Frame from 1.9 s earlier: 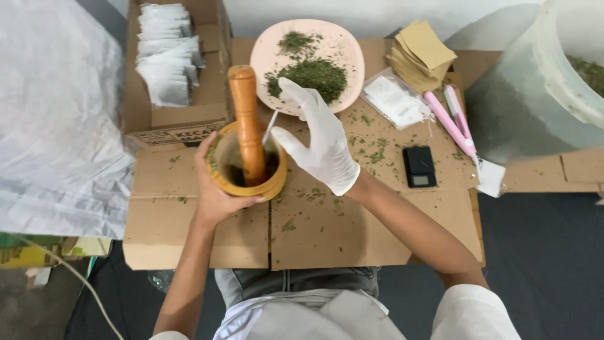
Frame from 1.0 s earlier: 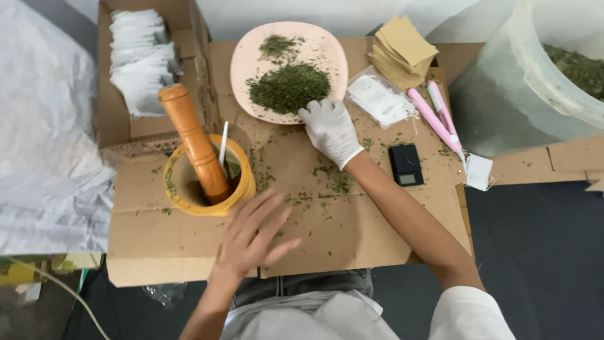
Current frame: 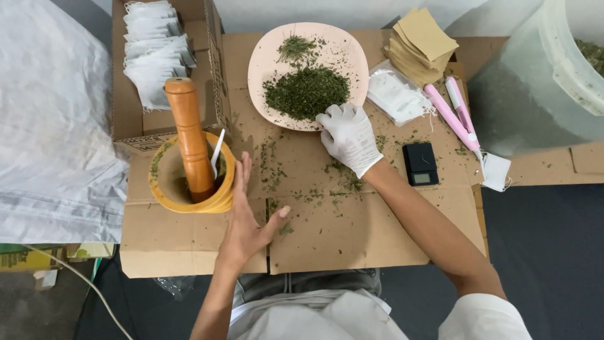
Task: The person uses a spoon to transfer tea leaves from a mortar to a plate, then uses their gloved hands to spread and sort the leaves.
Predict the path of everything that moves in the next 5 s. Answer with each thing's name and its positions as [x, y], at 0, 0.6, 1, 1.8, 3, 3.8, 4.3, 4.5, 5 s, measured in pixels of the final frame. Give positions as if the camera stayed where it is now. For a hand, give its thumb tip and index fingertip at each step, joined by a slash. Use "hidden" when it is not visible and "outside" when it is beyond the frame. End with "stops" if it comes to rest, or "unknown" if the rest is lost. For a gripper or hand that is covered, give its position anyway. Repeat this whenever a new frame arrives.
wooden mortar with pestle and spoon: [192, 174] [170, 169] stops
pale pink plate: [308, 76] [309, 77] [308, 78] [309, 81] [305, 89] [312, 116] [317, 115] stops
pile of crushed green tea leaves: [306, 93] [307, 93] [306, 93] [307, 96] [310, 105] [312, 129] [314, 132] [315, 127] [318, 124]
left hand: [290, 209]/[239, 159] [271, 189]/[218, 145] [265, 185]/[215, 142] [260, 187]/[221, 145] [300, 103]/[301, 84] [308, 123]/[296, 93] [306, 121]/[315, 104] [305, 125]/[314, 113] [311, 127]/[318, 116]
right hand: [328, 131]/[322, 120] [328, 131]/[322, 123] [327, 131]/[322, 122] [333, 135]/[330, 125] [335, 102]/[340, 101] [329, 112]/[342, 133] [324, 122]/[319, 104] [333, 116]/[325, 107] [337, 118]/[337, 110]

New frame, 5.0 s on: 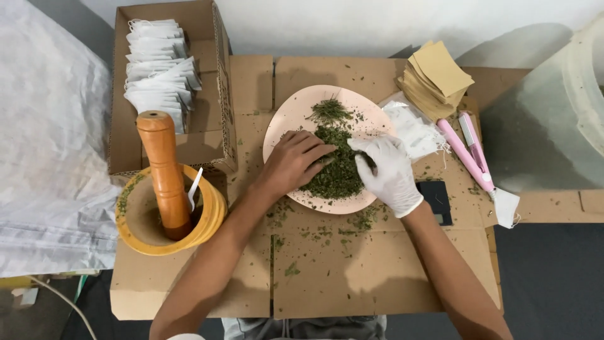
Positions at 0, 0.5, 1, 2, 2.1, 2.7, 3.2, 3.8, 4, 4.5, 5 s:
left hand: [322, 162]/[330, 153] [323, 161]/[331, 153] [330, 169]/[335, 162] [328, 166]/[332, 162] [329, 166]/[332, 161] [323, 156]/[330, 143] [324, 153]/[332, 139] [327, 159]/[331, 148] [325, 175]/[326, 152] [327, 163]/[331, 150] [337, 169]/[338, 157]
right hand: [351, 157]/[351, 148] [348, 169]/[348, 164] [343, 166]/[341, 159] [347, 159]/[343, 157] [347, 157]/[344, 156] [338, 117]/[345, 110] [328, 170]/[327, 157] [364, 153]/[346, 134] [350, 171]/[349, 148] [356, 157]/[348, 149] [350, 158]/[351, 144]

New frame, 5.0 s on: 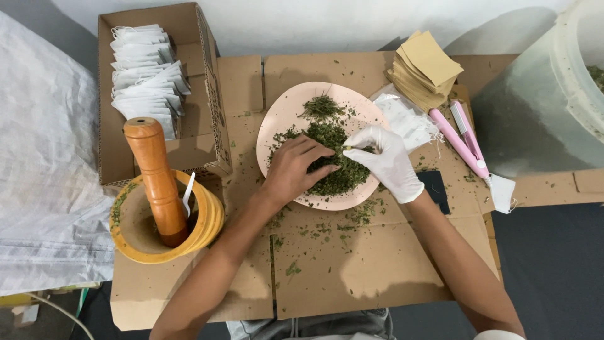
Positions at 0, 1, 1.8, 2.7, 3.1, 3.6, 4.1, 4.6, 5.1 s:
pile of crushed green tea leaves: [337, 165] [335, 167] [335, 167] [335, 167] [335, 167] [335, 167] [324, 171] stops
left hand: [332, 165]/[332, 153] [324, 156]/[329, 152] [326, 153]/[329, 151] [328, 153]/[333, 152] [329, 154]/[329, 152] [325, 155]/[325, 151] [300, 147]/[308, 130] [297, 145]/[308, 132] [289, 140]/[300, 128]
right hand: [344, 154]/[344, 140] [355, 144]/[348, 131] [340, 152]/[339, 148] [340, 153]/[339, 150] [345, 141]/[346, 137] [328, 102]/[335, 96] [332, 146]/[318, 145] [332, 135]/[312, 125] [324, 130]/[304, 120]

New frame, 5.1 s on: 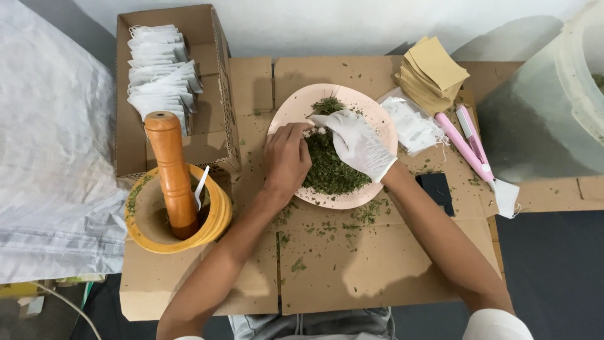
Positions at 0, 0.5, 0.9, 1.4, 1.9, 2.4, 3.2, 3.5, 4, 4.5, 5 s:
left hand: [299, 138]/[310, 127] [298, 138]/[310, 128] [313, 142]/[320, 134] [320, 147]/[326, 139] [327, 158]/[326, 155] [325, 138]/[327, 136] [336, 148]/[342, 148] [310, 128]/[326, 131] [283, 116]/[301, 119] stops
right hand: [333, 130]/[313, 120] [333, 140]/[317, 135] [333, 161]/[328, 150] [351, 156]/[341, 145] [354, 152]/[343, 145] [337, 156]/[336, 129] [335, 150]/[337, 151] [346, 131]/[344, 133] [331, 106]/[329, 101] [339, 144]/[321, 141] [339, 173]/[330, 153]

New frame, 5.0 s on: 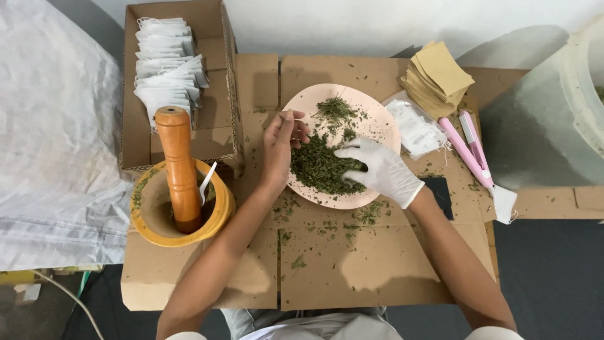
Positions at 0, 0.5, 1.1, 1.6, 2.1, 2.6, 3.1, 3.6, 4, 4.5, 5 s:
pile of crushed green tea leaves: [325, 166] [332, 165] [321, 164] [336, 170] [337, 171] [337, 171] [337, 171] [337, 171] [321, 175] [335, 171] [335, 166]
left hand: [287, 114]/[303, 119] [285, 114]/[303, 119] [289, 114]/[305, 120] [328, 139]/[332, 136] [344, 160]/[347, 156] [335, 149]/[336, 151] [322, 133]/[327, 127] [312, 125]/[318, 127] [307, 123]/[314, 125] [322, 132]/[325, 140] [315, 139]/[313, 140]
right hand: [342, 174]/[334, 154] [355, 162]/[348, 137] [334, 167]/[332, 163] [349, 154]/[350, 149] [343, 163]/[347, 136] [343, 160]/[344, 143] [351, 123]/[348, 115] [328, 115]/[325, 112] [319, 161]/[313, 156] [351, 148]/[336, 151] [352, 167]/[352, 151]

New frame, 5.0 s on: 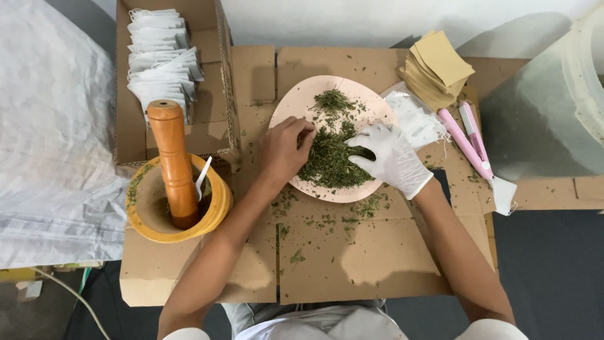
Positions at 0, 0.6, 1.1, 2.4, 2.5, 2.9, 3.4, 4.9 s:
pile of crushed green tea leaves: [332, 160] [335, 158] [311, 165] [333, 161] [335, 162] [340, 161] [335, 163] [337, 169]
left hand: [313, 132]/[310, 133] [321, 156]/[313, 147] [313, 125]/[297, 122] [326, 142]/[314, 132] [326, 143]/[317, 134] [326, 143]/[318, 135] [327, 143]/[319, 135] [337, 146]/[342, 144]
right hand: [350, 160]/[350, 144] [350, 159]/[348, 143] [307, 161]/[309, 152] [345, 168]/[348, 143] [351, 157]/[347, 140] [365, 150]/[349, 129] [347, 154]/[344, 144] [345, 144]/[344, 139]

